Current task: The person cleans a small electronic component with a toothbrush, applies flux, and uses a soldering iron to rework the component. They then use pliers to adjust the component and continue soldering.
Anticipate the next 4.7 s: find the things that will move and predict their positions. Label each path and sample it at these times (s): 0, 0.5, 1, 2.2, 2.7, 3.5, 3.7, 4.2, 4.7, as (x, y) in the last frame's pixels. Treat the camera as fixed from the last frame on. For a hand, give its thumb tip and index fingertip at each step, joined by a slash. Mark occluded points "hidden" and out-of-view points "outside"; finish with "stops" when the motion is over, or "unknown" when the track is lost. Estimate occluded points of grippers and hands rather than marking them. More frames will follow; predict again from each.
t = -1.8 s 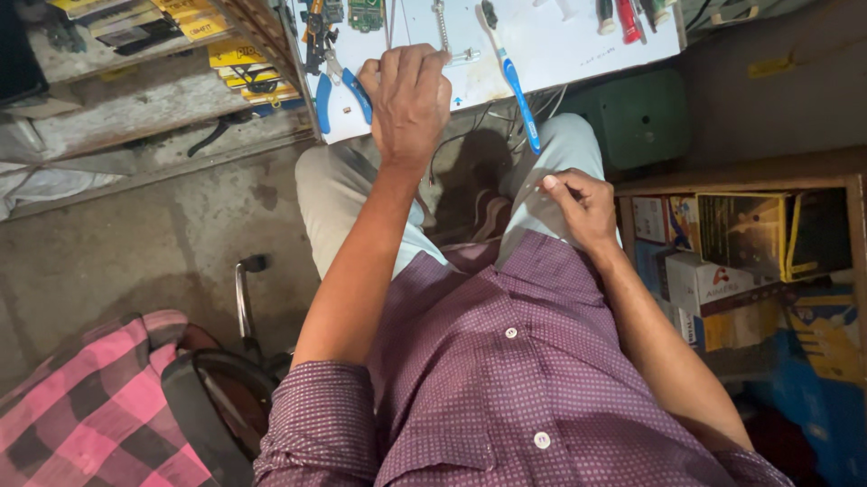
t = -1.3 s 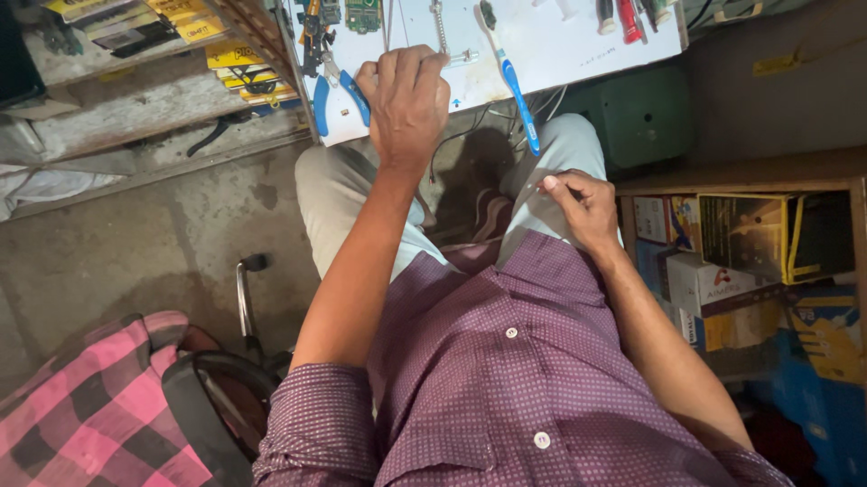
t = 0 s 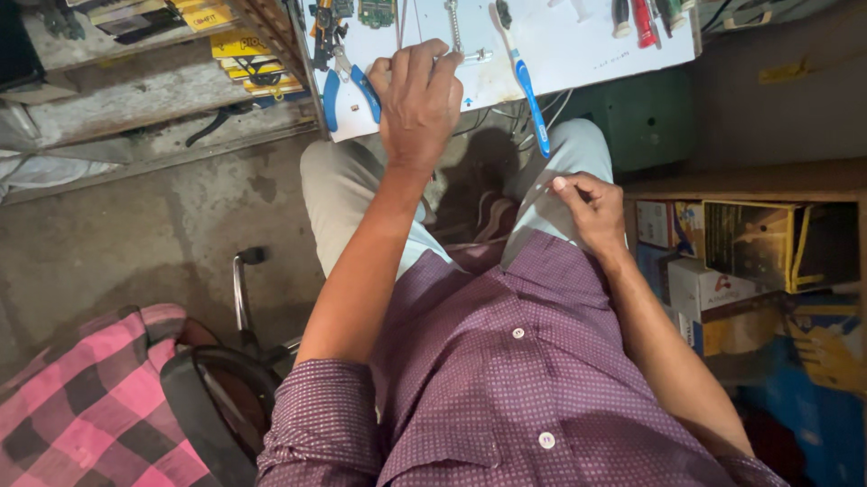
white sliding work tray: (504, 34) (504, 34) (496, 1) (322, 61) stops
left hand: (459, 50)/(469, 26) (458, 45)/(469, 18) (456, 2)/outside (454, 176)/(446, 154) (425, 217)/(418, 229) (374, 187)/(376, 197) (374, 188)/(377, 198) (381, 171)/(385, 187) (421, 196)/(413, 210)
right hand: (541, 165)/(535, 167) (538, 161)/(533, 165) (556, 141)/(546, 151) (462, 230)/(456, 222) (462, 196)/(467, 187) (459, 148)/(452, 144) (465, 162)/(457, 155) (444, 170)/(436, 165) (468, 208)/(458, 203)

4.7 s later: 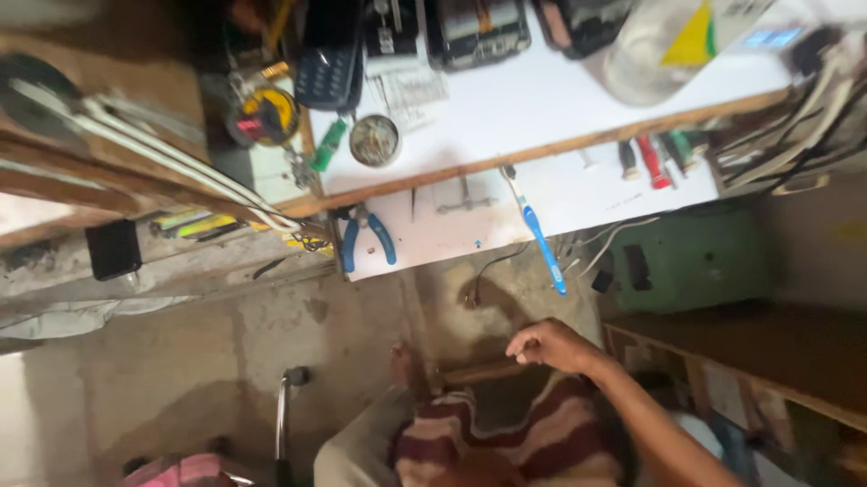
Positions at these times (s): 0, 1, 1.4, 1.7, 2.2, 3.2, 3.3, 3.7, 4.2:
small green circuit board: hidden (529, 205) (535, 225) (535, 234) (495, 240) (488, 242) (489, 243) (498, 229) (486, 243)
white sliding work tray: (522, 196) (512, 175) (514, 189) (520, 201) stops
left hand: (458, 337)/(451, 348) (413, 212)/(443, 217) (422, 249)/(446, 251) (431, 276)/(454, 280) (491, 268)/(478, 241) (480, 258)/(473, 237) (479, 259)/(473, 237) (459, 239)/(454, 188) (469, 240)/(465, 155)
right hand: (506, 359)/(495, 352) (499, 171)/(504, 138) (516, 205)/(520, 176) (537, 221)/(532, 203) (512, 227)/(510, 217) (506, 243)/(499, 228) (506, 244)/(499, 229) (510, 236)/(507, 222) (501, 246)/(495, 233)

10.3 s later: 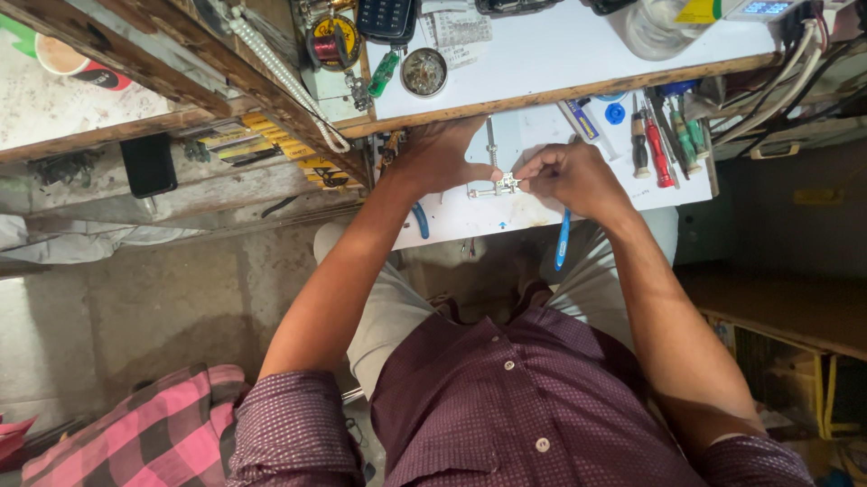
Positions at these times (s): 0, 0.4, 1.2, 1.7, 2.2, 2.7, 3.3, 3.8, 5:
blue and white toothbrush: (566, 211) (566, 211) (566, 211) (566, 211) (566, 211) (566, 211) (566, 211) (545, 198) (578, 170)
flux syringe with purple label: (570, 119) (570, 119) (570, 119) (570, 119) (570, 119) (573, 117) (594, 120) (639, 169) (622, 172)
left hand: (498, 182)/(486, 109) (497, 179)/(486, 111) (498, 175)/(488, 110) (497, 164)/(487, 112) (486, 166)/(484, 115) (460, 210)/(457, 190) (481, 216)/(474, 194) (526, 242)/(515, 223) (521, 217)/(507, 213)
right hand: (523, 186)/(519, 176) (523, 186)/(517, 173) (523, 183)/(516, 175) (523, 178)/(517, 171) (560, 157)/(559, 148) (570, 133)/(580, 102) (593, 129)/(600, 110) (664, 180)/(663, 165) (630, 193)/(633, 171)

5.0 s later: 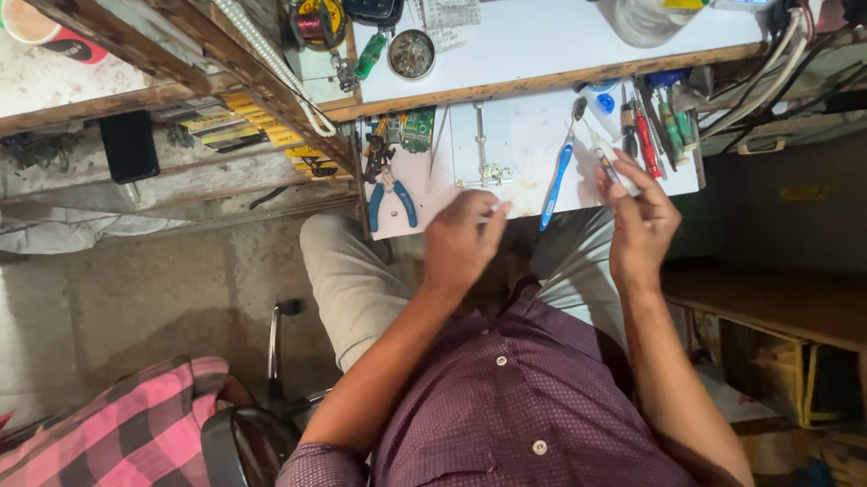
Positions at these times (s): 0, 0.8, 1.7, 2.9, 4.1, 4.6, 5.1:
blue and white toothbrush: (564, 161) (584, 138) (581, 134) (578, 155) stops
flux syringe with purple label: (607, 162) (575, 134) (556, 126) (599, 174) (517, 206) (489, 213) (483, 191)
clear syringe plunger with black tip: (597, 129) (597, 129) (597, 129) (597, 129) (597, 129) (594, 114) (543, 212)
left hand: (507, 207)/(492, 203) (464, 187)/(457, 174) (473, 170)/(475, 164) (469, 190)/(464, 176) (510, 190)/(514, 195) (481, 193)/(487, 197) (463, 183)/(470, 184)
right hand: (615, 184)/(618, 162) (570, 177)/(560, 144) (553, 170)/(546, 152) (587, 179)/(602, 162) (581, 192)/(592, 165) (602, 122)/(603, 101) (561, 230)/(555, 212)

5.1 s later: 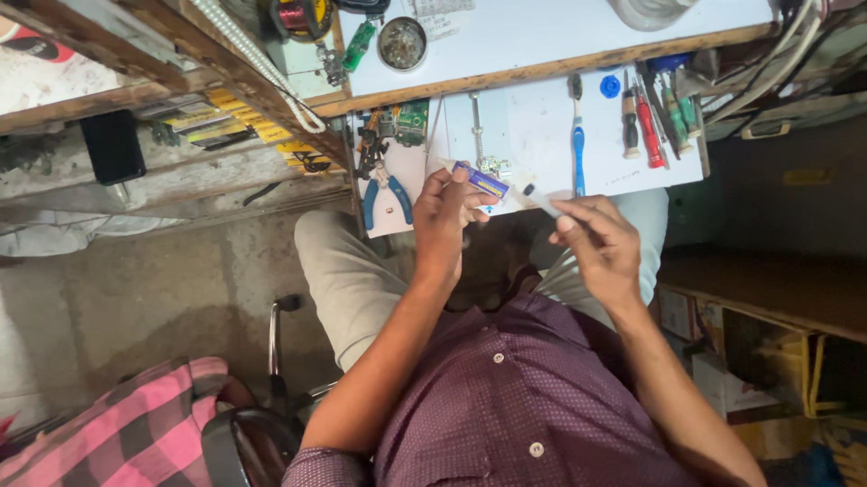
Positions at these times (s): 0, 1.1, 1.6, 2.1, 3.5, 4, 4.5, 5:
flux syringe with purple label: (481, 181) (512, 200) (530, 211) (550, 202) (532, 190) stops
clear syringe plunger with black tip: (546, 204) (552, 235) (560, 246) (590, 235) (574, 218) stops
left hand: (460, 174)/(468, 175) (503, 194)/(499, 194) (529, 212)/(531, 211) (490, 189)/(477, 162) (485, 188)/(477, 173) stops
right hand: (562, 221)/(556, 202) (550, 228)/(543, 197) (559, 243)/(553, 230) (569, 233)/(571, 210) (560, 218)/(558, 198) (562, 213)/(560, 194) stops

